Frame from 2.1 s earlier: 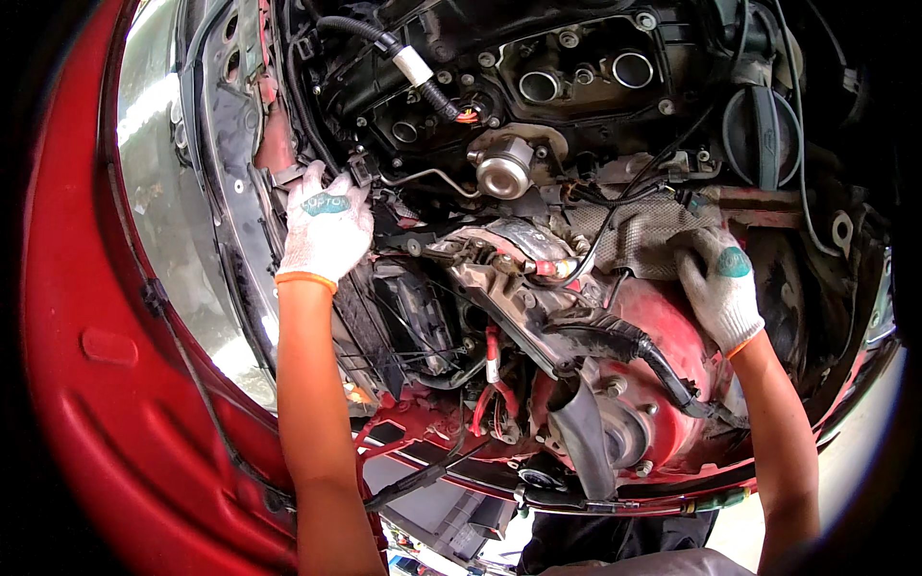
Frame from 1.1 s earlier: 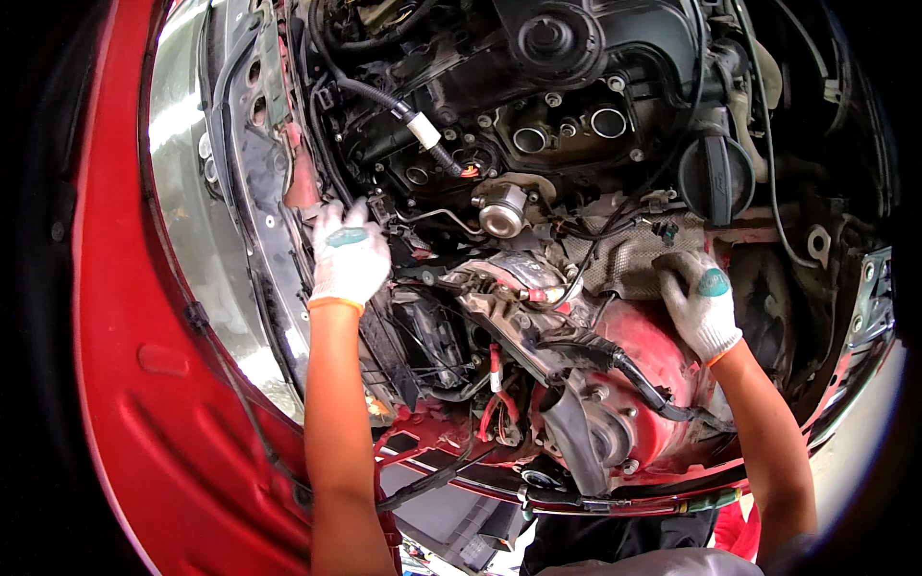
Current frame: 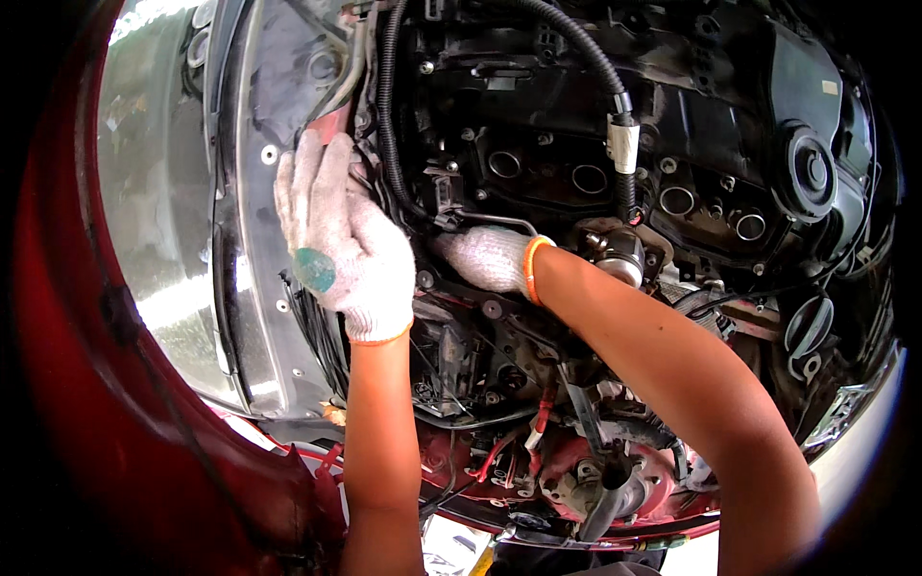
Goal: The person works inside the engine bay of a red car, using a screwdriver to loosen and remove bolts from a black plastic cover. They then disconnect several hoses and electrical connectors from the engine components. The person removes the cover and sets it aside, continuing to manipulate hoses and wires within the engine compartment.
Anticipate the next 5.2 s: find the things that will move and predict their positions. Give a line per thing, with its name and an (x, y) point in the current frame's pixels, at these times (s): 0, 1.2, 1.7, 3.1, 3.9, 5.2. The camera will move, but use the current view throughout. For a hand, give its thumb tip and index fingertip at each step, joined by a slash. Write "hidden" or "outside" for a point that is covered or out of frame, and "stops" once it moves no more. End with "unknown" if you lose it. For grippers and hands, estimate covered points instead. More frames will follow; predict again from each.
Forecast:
left hand: (343, 188)/(338, 140) (348, 183)/(344, 143) (350, 183)/(351, 142) (353, 186)/(356, 145) (351, 184)/(363, 146) (357, 186)/(366, 150)
right hand: (441, 258)/(437, 257) (421, 251)/(425, 260) (462, 271)/(452, 264) (407, 294)/(435, 249) (410, 290)/(433, 275) (406, 279)/(433, 248)

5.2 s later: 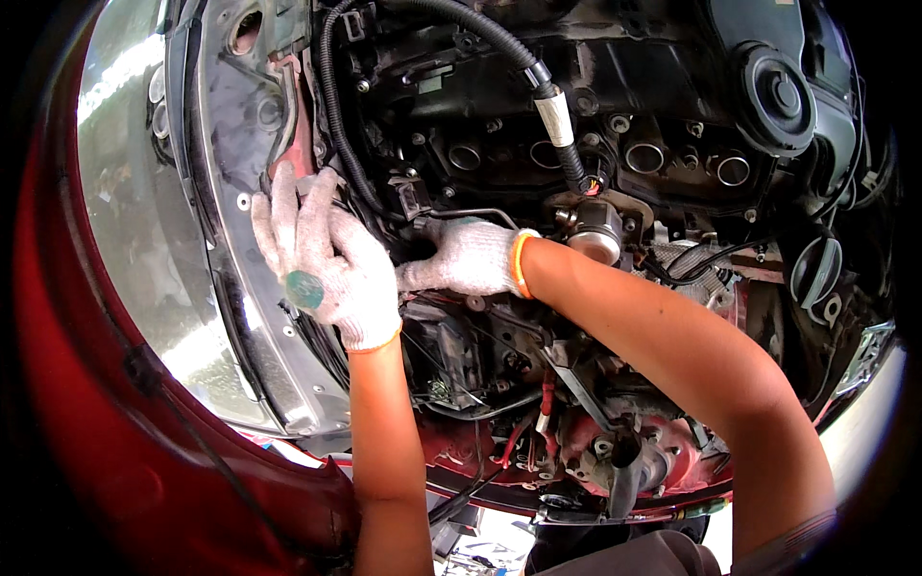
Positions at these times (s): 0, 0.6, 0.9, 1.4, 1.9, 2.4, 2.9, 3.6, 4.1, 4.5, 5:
thin black corrugated wiring harness: (341, 144) (341, 144) (341, 144) (341, 144) (341, 144) (341, 144) (341, 144) (336, 183) (326, 142) (336, 119) (332, 126)
left hand: (327, 211)/(329, 176) (327, 212)/(329, 174) (329, 211)/(329, 175) (325, 214)/(327, 176) (326, 214)/(328, 176) (347, 278)/(336, 245) (396, 283)/(409, 232) (429, 219)/(423, 199) (442, 196)/(423, 180) (456, 212)/(429, 200) (420, 228)/(416, 203)
right hand: (395, 286)/(424, 249) (398, 279)/(429, 268) (396, 282)/(441, 294) (427, 274)/(425, 251) (428, 262)/(399, 259) (435, 245)/(415, 245) (408, 273)/(383, 251) (381, 187)/(371, 176) (387, 180)/(385, 170) (384, 203)/(376, 185) (367, 182)/(382, 140)

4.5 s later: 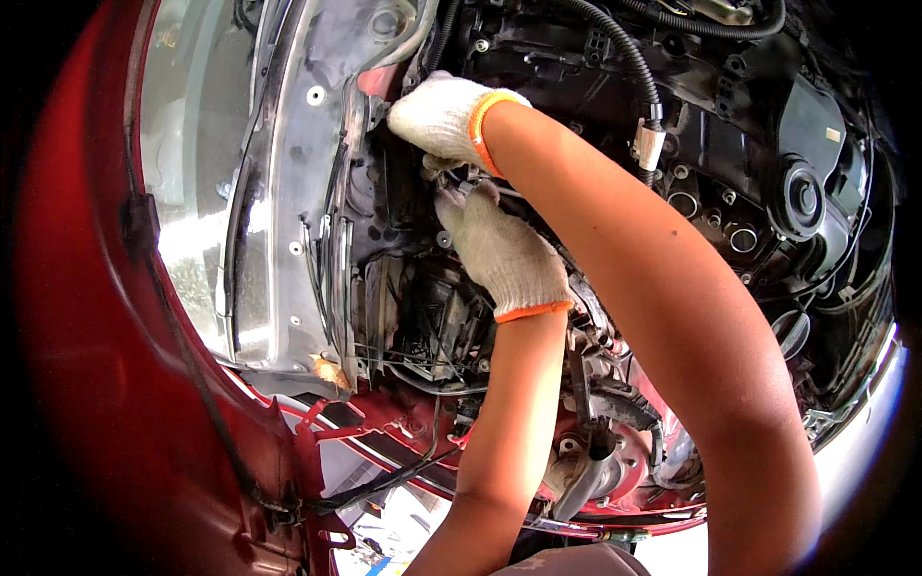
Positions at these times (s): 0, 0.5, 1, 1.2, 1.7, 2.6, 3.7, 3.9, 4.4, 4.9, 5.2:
thin black corrugated wiring harness: (435, 60) (435, 64) (434, 69) (436, 76) (431, 92) (433, 78) (438, 66) (445, 56) stops
left hand: (499, 190)/(473, 171) (461, 192)/(461, 168) (482, 180)/(474, 162) (474, 183)/(461, 161) (478, 166)/(439, 142) (479, 164)/(436, 144) (460, 169)/(439, 145) (450, 155)/(438, 139) (418, 164)/(446, 138) (441, 169)/(433, 143) (431, 160)/(425, 140)
right hand: (432, 156)/(428, 138) (432, 130)/(456, 99) (427, 144)/(430, 143) (452, 158)/(448, 147) (472, 162)/(470, 151) (471, 159)/(468, 154) (449, 162)/(452, 163) (446, 153)/(445, 155) (434, 159)/(429, 147) stops

